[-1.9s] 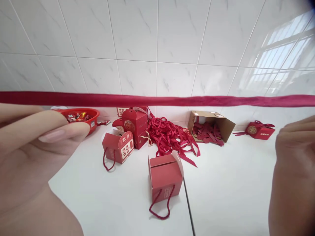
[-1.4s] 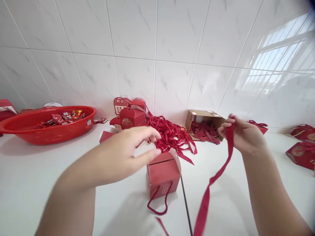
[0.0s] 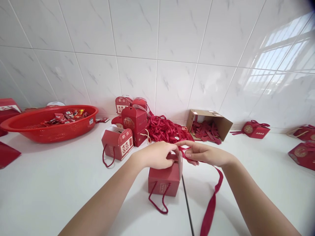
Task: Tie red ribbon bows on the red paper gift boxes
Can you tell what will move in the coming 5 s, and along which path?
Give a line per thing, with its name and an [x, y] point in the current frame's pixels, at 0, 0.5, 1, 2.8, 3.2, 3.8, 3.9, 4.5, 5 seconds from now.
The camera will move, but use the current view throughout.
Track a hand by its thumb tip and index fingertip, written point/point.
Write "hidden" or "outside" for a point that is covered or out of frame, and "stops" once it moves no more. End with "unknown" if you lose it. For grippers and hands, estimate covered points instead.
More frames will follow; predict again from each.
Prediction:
red gift box with cord handles: [165, 177] [163, 177] [163, 177] [168, 174] [181, 179] [181, 180] [181, 180] [177, 176] [174, 163]
red satin ribbon: [218, 186] [219, 187] [219, 186] hidden [208, 188] [204, 186] [203, 185] [199, 187] [175, 147]
left hand: [171, 163]/[180, 158] [172, 161]/[180, 159] [174, 161]/[179, 161] [159, 154]/[156, 150] [173, 157]/[165, 160] [172, 155]/[171, 159] [171, 152]/[169, 155] [164, 156]/[163, 151] [163, 158]/[161, 147]

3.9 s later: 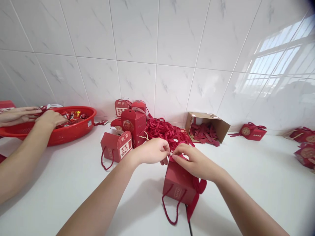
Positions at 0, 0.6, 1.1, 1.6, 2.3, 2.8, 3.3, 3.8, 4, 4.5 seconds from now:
red gift box with cord handles: [180, 182] [176, 178] [173, 165] [171, 164] [169, 163] [168, 174] [166, 183] stops
red satin ribbon: [201, 186] [197, 189] [174, 149] [172, 148] [173, 148] [170, 159] [171, 158] [167, 158] [173, 157] [151, 142]
left hand: [170, 154]/[168, 157] [163, 158]/[162, 153] [162, 160]/[160, 149] [162, 146]/[159, 146] [165, 155]/[157, 151] [165, 167]/[161, 165] [142, 156]/[139, 168] [138, 150]/[141, 155] [133, 139]/[134, 137] [149, 114]/[147, 112]
right hand: [174, 154]/[175, 161] [191, 175]/[195, 169] [187, 154]/[186, 153] [186, 147]/[185, 148] [184, 142]/[193, 150] [182, 157]/[193, 167] [191, 156]/[198, 168] [195, 149]/[184, 153] [201, 140]/[194, 140] [199, 119]/[192, 118]

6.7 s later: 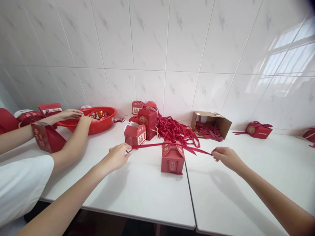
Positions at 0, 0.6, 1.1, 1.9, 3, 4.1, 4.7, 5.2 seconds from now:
red gift box with cord handles: [173, 159] [172, 160] [171, 161] [173, 163] [177, 162] [172, 170] [172, 170] [174, 177]
red satin ribbon: [172, 144] [173, 145] [172, 150] [172, 150] [175, 150] [171, 151] [171, 159] [174, 162]
left hand: [129, 153]/[133, 151] [168, 145]/[162, 145] [160, 144]/[154, 152] [172, 154]/[173, 149] [168, 148]/[168, 155] [162, 148]/[161, 149] [158, 153]/[154, 160] [153, 156]/[153, 155]
right hand: [212, 153]/[216, 159] [180, 148]/[180, 146] [189, 154]/[195, 155] [174, 154]/[181, 157] [185, 142]/[189, 152] [184, 158]/[189, 158] [187, 163]/[192, 164] [182, 180]/[179, 162]

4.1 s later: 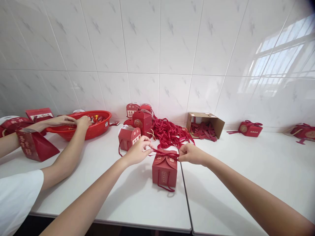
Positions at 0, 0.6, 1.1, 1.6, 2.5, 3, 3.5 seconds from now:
red gift box with cord handles: [165, 170] [165, 170] [167, 181] [245, 135] stops
red satin ribbon: [166, 154] [166, 162] [169, 165] [247, 127] stops
red gift box with cord handles: [129, 138] [129, 138] [129, 138] [129, 138] [132, 138] [135, 139] [147, 146]
left hand: [156, 151]/[156, 153] [153, 157]/[148, 164] [148, 160]/[148, 159] [149, 165]/[150, 163] [137, 136]/[131, 125] [138, 141]/[138, 133] [150, 148]/[151, 141]
right hand: [179, 160]/[183, 160] [182, 165]/[187, 166] [177, 184]/[174, 165] [219, 156]/[219, 153] [240, 102]/[239, 111] unknown

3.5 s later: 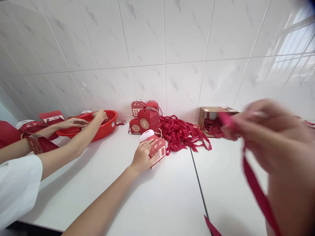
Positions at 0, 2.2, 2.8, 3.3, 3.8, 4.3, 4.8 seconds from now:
red gift box with cord handles: [155, 149] [166, 154] [174, 163] [176, 165] [175, 166] [176, 203] [176, 203]
red satin ribbon: hidden [195, 156] [192, 177] [195, 169] [196, 173] [200, 183] [152, 170]
left hand: [158, 151]/[160, 142] [169, 163]/[174, 155] [179, 174]/[185, 166] [183, 177]/[188, 169] [184, 175]/[189, 167] [189, 194]/[180, 165] [117, 122]/[133, 129]

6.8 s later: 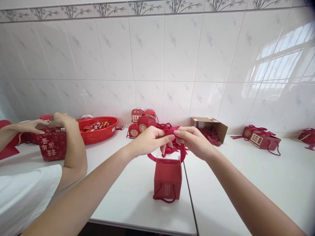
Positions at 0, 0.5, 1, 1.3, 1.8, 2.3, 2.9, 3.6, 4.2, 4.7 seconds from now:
red satin ribbon: [170, 134] [163, 144] [165, 143] [167, 158] [165, 163] [168, 160] [167, 160] [167, 160] [164, 163] [169, 166]
left hand: [176, 136]/[173, 149] [161, 136]/[158, 151] [164, 144]/[168, 147] [125, 168]/[132, 163] [126, 186]/[132, 174] [137, 184]/[134, 189] [156, 171]/[154, 165] [159, 169]/[156, 165] [158, 166]/[157, 170] [145, 170]/[142, 174]
right hand: [172, 132]/[170, 140] [173, 142]/[165, 143] [176, 142]/[169, 140] [201, 153]/[200, 157] [199, 169]/[202, 176] [194, 168]/[194, 176] [178, 162]/[174, 155] [178, 168]/[173, 153] [170, 172]/[164, 158] [185, 167]/[187, 171]

